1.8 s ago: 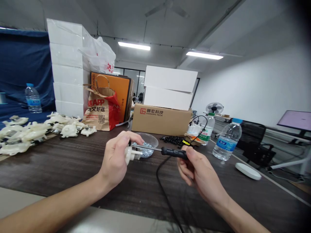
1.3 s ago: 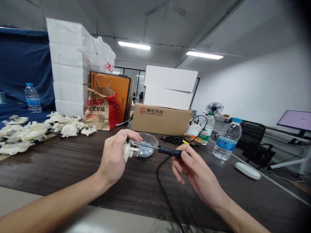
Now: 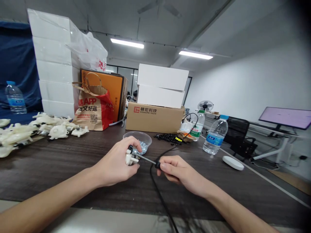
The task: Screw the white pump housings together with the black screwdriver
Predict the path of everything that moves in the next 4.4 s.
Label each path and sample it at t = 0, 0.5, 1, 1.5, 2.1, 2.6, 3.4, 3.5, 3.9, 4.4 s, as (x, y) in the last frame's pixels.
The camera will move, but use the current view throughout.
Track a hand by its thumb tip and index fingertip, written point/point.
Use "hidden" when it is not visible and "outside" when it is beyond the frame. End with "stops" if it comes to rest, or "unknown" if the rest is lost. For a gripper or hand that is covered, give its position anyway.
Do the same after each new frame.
white pump housing: (131, 157) (130, 156) (129, 159) (130, 159) (130, 161) (131, 154) (131, 153) (131, 153) stops
left hand: (135, 163)/(139, 152) (138, 162)/(136, 155) (135, 163)/(134, 159) (141, 168)/(136, 158) (138, 166)/(134, 158) (128, 166)/(142, 146) (126, 164)/(142, 146) (125, 162)/(140, 147) (125, 159)/(138, 145) (126, 159)/(140, 143)
right hand: (157, 164)/(159, 175) (156, 165)/(157, 178) (158, 168)/(158, 178) (160, 167)/(160, 164) (155, 172)/(165, 185) (159, 167)/(158, 165) (158, 170)/(157, 166) (157, 171)/(157, 170) (153, 171)/(158, 184) (159, 171)/(156, 167)

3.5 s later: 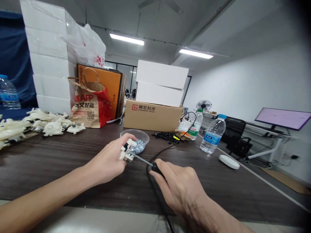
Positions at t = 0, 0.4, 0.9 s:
right hand: (154, 169)/(154, 168) (149, 169)/(155, 183) (155, 170)/(152, 166)

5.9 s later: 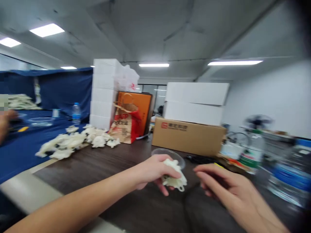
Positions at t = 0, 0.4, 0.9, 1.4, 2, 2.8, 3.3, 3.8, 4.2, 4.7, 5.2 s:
white pump housing: (174, 175) (178, 195) (179, 196) (180, 208) (174, 221) (170, 214) (172, 220) (172, 219) (172, 219) (171, 214) (171, 210)
small black rubber mount: hidden (193, 199) (195, 199) (196, 199) (195, 218) (185, 203) (189, 211) (189, 211) (188, 211) (186, 203) (185, 199)
left hand: (186, 178)/(180, 171) (191, 216)/(184, 193) (196, 221)/(183, 190) (198, 214)/(190, 203) (193, 216)/(182, 216) (179, 205)/(175, 206) (181, 211)/(176, 211) (181, 212)/(176, 212) (181, 210)/(175, 211) (181, 203)/(177, 204) (181, 200)/(175, 202)
right hand: (199, 177)/(194, 180) (193, 204)/(189, 196) (195, 202)/(190, 197) (193, 203)/(195, 198) (188, 222)/(194, 219) (171, 163)/(169, 163) (160, 169)/(160, 167) (157, 168)/(158, 166) (157, 159)/(161, 161) (185, 186)/(195, 188) (194, 214)/(195, 214)

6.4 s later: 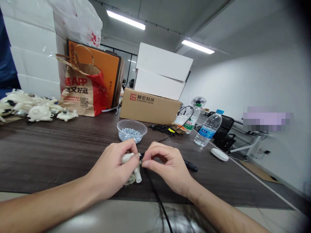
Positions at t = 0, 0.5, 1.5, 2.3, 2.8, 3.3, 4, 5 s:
white pump housing: (131, 168) (132, 169) (131, 167) (132, 171) (132, 167) (132, 174) (132, 184) (133, 184)
small black rubber mount: (141, 155) (142, 156) (145, 159) (145, 163) (147, 162) (143, 171) hidden (144, 168)
small silver screw: (141, 162) (142, 162) (143, 165) (143, 168) (145, 167) (140, 175) hidden hidden
left hand: (138, 157)/(132, 163) (138, 153)/(132, 162) (137, 166)/(136, 165) (136, 169)/(136, 168) (137, 166)/(138, 163) unknown
right hand: (141, 162)/(144, 165) (142, 161)/(144, 164) (140, 168)/(138, 158) (140, 173)/(138, 164) (143, 171)/(140, 164) (142, 179)/(138, 172) (144, 179)/(138, 169) (144, 182)/(144, 170)

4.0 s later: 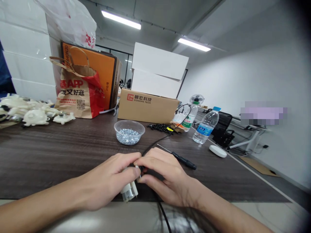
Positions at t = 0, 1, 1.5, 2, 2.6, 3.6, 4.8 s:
black screwdriver: (178, 157) (178, 157) (178, 157) (179, 159) (190, 140) (168, 147) (163, 139)
white pump housing: (128, 185) (129, 185) (131, 184) (130, 167) (122, 150) (119, 149) (118, 144)
small black rubber mount: hidden (141, 168) (141, 166) (135, 150) (122, 131) (117, 130) (117, 132)
left hand: (143, 166)/(142, 177) (144, 168)/(140, 182) (143, 165)/(143, 176) (137, 151)/(138, 160) (125, 133)/(130, 140) (121, 130)/(127, 138) (137, 145)/(127, 139)
right hand: (140, 179)/(135, 169) (140, 182)/(140, 170) (140, 179)/(139, 164) (169, 151)/(175, 150) (193, 137)/(195, 135) (172, 150)/(175, 146) (177, 138)/(172, 136)

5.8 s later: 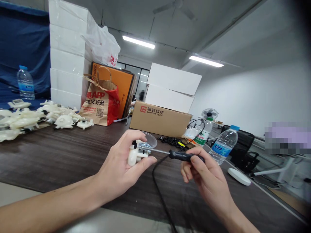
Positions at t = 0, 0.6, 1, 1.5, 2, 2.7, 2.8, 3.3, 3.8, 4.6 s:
left hand: (151, 156)/(145, 141) (148, 152)/(140, 145) (147, 153)/(138, 139) (146, 151)/(141, 143) (147, 154)/(139, 139) stops
right hand: (191, 154)/(187, 158) (193, 156)/(189, 159) (193, 154)/(188, 157) (198, 156)/(193, 159) (198, 154)/(194, 157) (192, 153)/(188, 160) (193, 152)/(190, 164) (191, 153)/(185, 161) (192, 151)/(190, 166) (192, 152)/(189, 167)

